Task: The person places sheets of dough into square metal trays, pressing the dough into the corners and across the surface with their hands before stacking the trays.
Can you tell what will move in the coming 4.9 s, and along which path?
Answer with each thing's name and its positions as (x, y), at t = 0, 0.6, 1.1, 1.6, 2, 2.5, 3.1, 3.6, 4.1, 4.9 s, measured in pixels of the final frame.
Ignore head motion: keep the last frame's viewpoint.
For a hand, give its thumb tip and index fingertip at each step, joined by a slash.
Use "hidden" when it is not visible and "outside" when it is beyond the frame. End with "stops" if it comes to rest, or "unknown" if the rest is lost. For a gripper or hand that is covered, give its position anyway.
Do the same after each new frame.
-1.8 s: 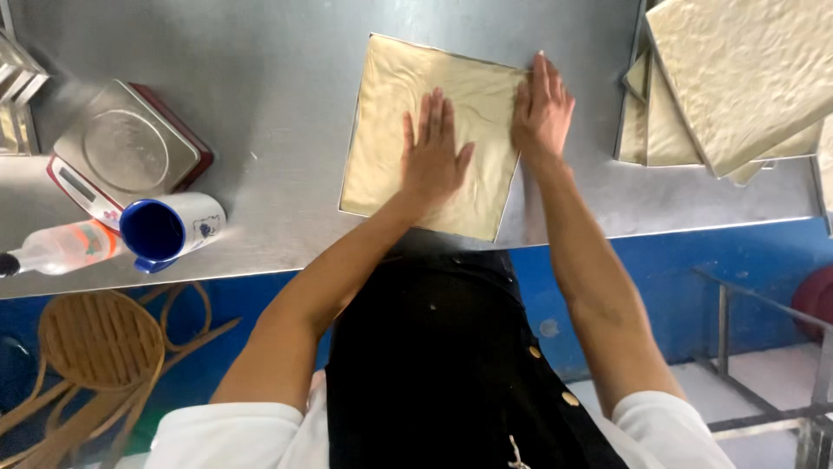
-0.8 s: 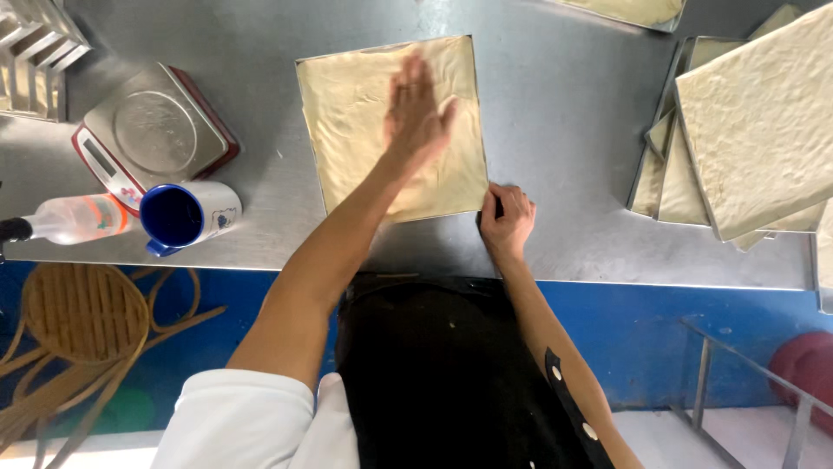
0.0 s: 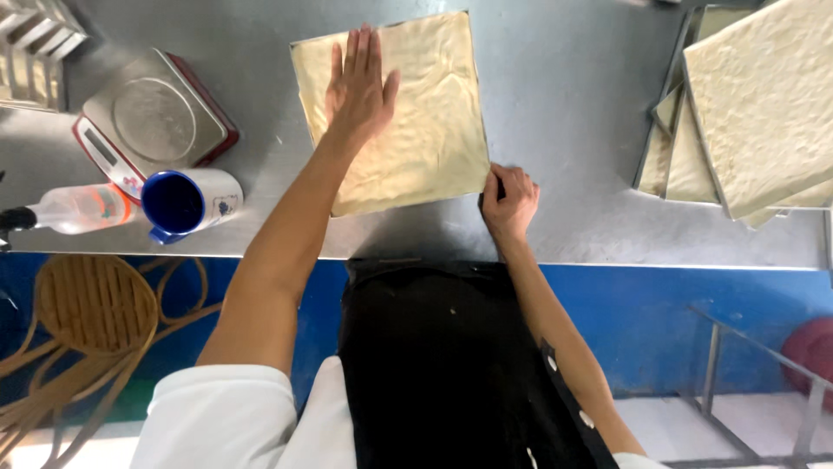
square metal tray lined with dough: (392, 115) (388, 117) (390, 123) (390, 114) (393, 115) (390, 112) (418, 156) stops
left hand: (391, 84)/(369, 48) (395, 84)/(378, 44) (412, 110)/(382, 66) (447, 147)/(434, 99) (466, 129)/(454, 83) (415, 95)/(389, 51) (432, 177)/(410, 135) (460, 160)/(471, 115) (459, 139)/(468, 95) (462, 148)/(460, 103)
right hand: (488, 180)/(488, 173) (488, 178)/(488, 171) (491, 178)/(491, 172) (491, 178)/(491, 171) (491, 178)/(491, 171) (502, 141)/(500, 137) (446, 176)/(460, 139) (458, 158)/(479, 125) (456, 135)/(476, 102) (502, 145)/(510, 123)

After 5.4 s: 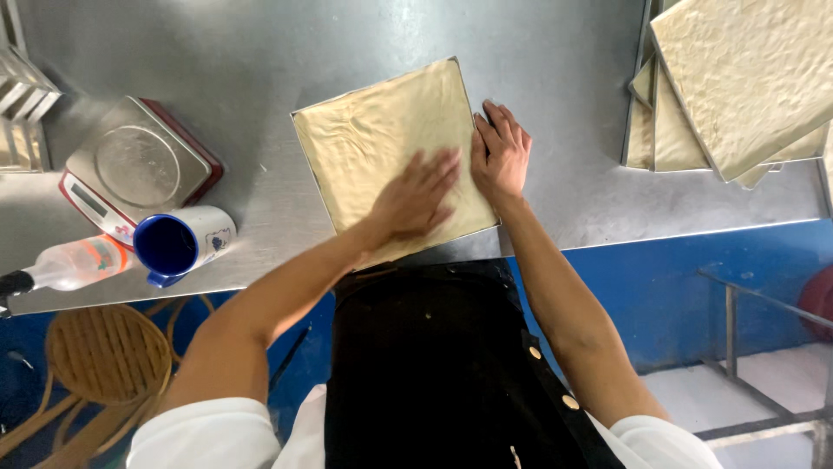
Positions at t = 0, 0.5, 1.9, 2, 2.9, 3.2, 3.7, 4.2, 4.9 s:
square metal tray lined with dough: (397, 162) (395, 163) (423, 170) (424, 172) (442, 92) (466, 127) (471, 129) (468, 125) (465, 125)
left hand: (452, 208)/(454, 164) (430, 162)/(410, 117) (335, 177)/(330, 156) (341, 178)/(336, 156) (359, 156)/(318, 134) (370, 180)/(369, 154) (368, 183)/(375, 157) (364, 184)/(371, 159) (363, 188)/(368, 159)
right hand: (478, 134)/(477, 116) (477, 133)/(477, 117) (357, 208)/(346, 170) (359, 208)/(350, 171) (378, 153)/(372, 112) (393, 196)/(392, 161) (381, 170)/(388, 134) (384, 152)/(392, 114) (384, 149)/(392, 108)

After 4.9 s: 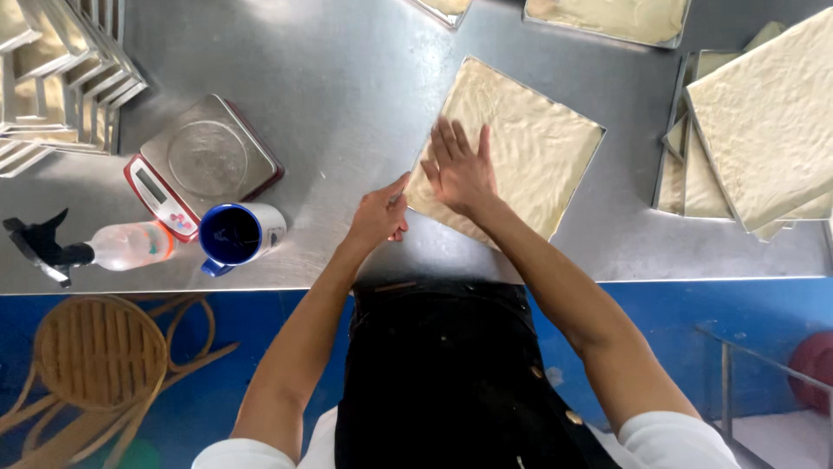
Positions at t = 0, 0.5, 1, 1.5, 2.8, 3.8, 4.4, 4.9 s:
square metal tray lined with dough: (504, 156) (494, 186) (494, 191) (488, 199) (488, 189) (519, 156) (495, 203) (486, 209)
left hand: (403, 203)/(409, 177) (422, 225)/(410, 189) (438, 226)/(435, 183) (442, 201)/(437, 158) (421, 158)/(416, 131) (457, 211)/(455, 232) (441, 123)/(439, 110) (425, 128)/(425, 122)
right hand: (425, 170)/(436, 135) (434, 223)/(438, 186) (432, 216)/(439, 177) (432, 192)/(440, 155) (431, 150)/(440, 111) (482, 150)/(492, 120) (440, 205)/(447, 170) (477, 186)/(498, 153)

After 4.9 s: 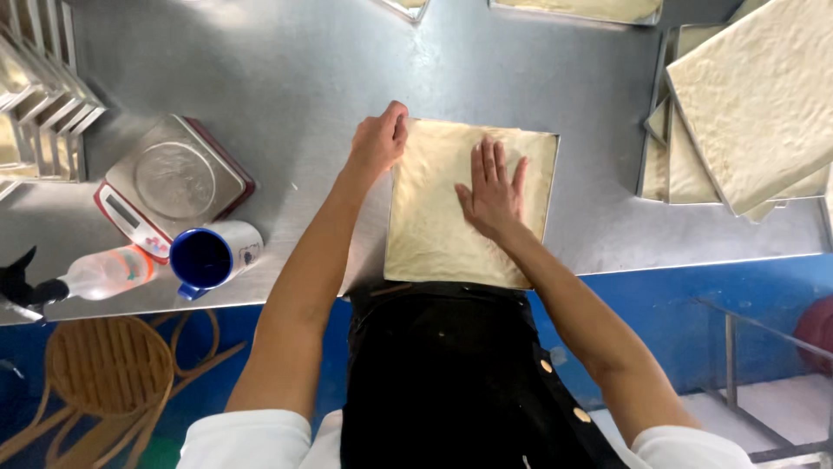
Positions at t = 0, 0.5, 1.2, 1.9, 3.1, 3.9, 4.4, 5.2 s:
square metal tray lined with dough: (471, 203) (467, 205) (469, 197) (480, 185) (466, 171) (475, 172) (453, 159) (449, 168)
left hand: (402, 123)/(401, 117) (400, 115)/(399, 107) (397, 107)/(405, 104) (407, 103)/(413, 103) (481, 204)/(474, 160) (499, 175)/(493, 134) (458, 233)/(459, 187) (423, 210)/(400, 170)
right hand: (459, 181)/(479, 144) (452, 177)/(469, 136) (407, 158)/(414, 121) (404, 185)/(412, 143) (531, 180)/(549, 152) (552, 188)/(551, 175) (464, 225)/(472, 184) (426, 220)/(426, 184)

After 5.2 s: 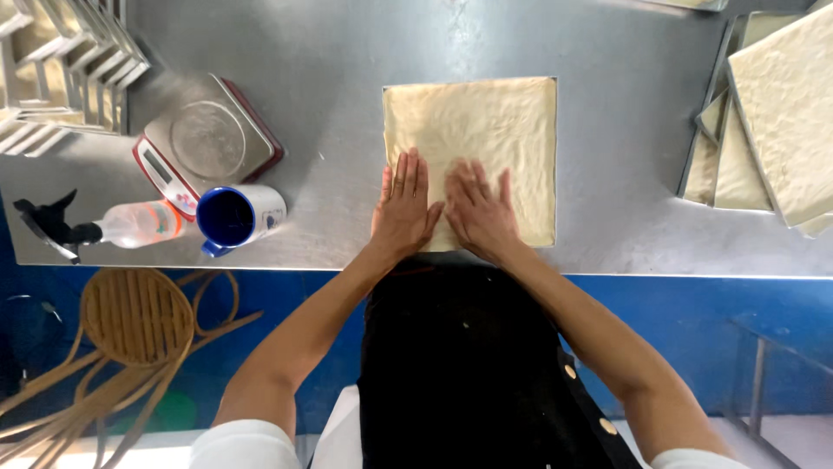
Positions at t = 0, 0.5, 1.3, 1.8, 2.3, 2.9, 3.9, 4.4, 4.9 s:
left hand: (439, 204)/(419, 161) (424, 189)/(420, 147) (428, 152)/(420, 111) (385, 116)/(381, 101) (388, 123)/(388, 100) (385, 117)/(383, 94) (477, 146)/(470, 107) (509, 205)/(497, 162) (522, 166)/(507, 124)
right hand: (443, 214)/(445, 177) (424, 179)/(428, 142) (430, 138)/(433, 106) (402, 138)/(408, 98) (394, 131)/(393, 93) (415, 126)/(433, 88) (506, 109)/(539, 79) (565, 163)/(576, 143) (548, 192)/(551, 173)

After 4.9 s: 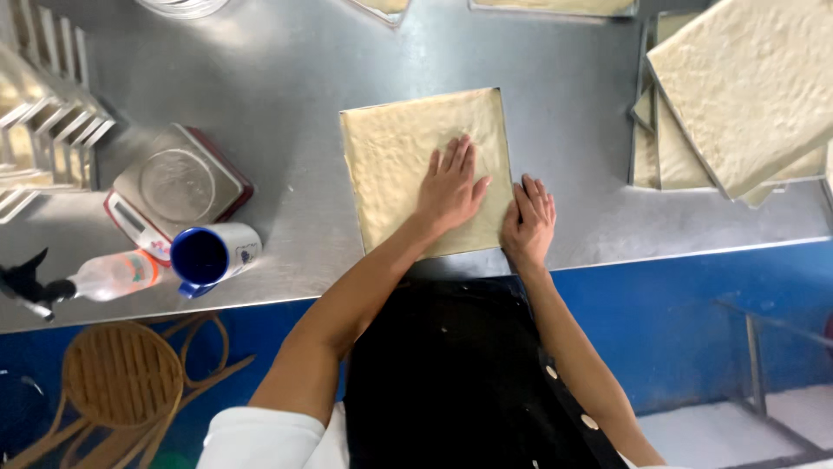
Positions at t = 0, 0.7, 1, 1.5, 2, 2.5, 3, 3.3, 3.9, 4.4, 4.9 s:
left hand: (489, 182)/(471, 145) (453, 193)/(436, 151) (469, 188)/(449, 146) (444, 189)/(435, 150) (434, 171)/(434, 129) (440, 171)/(437, 129) (445, 156)/(444, 116) (447, 160)/(449, 118) (440, 150)/(422, 117) (458, 157)/(450, 117) (435, 155)/(420, 115)
right hand: (517, 204)/(518, 186) (518, 203)/(519, 186) (519, 204)/(520, 188) (447, 195)/(456, 162) (429, 170)/(441, 134) (434, 169)/(445, 137) (442, 152)/(454, 123) (441, 151)/(455, 120) (459, 138)/(482, 110) (516, 177)/(520, 167) (520, 199)/(522, 195)

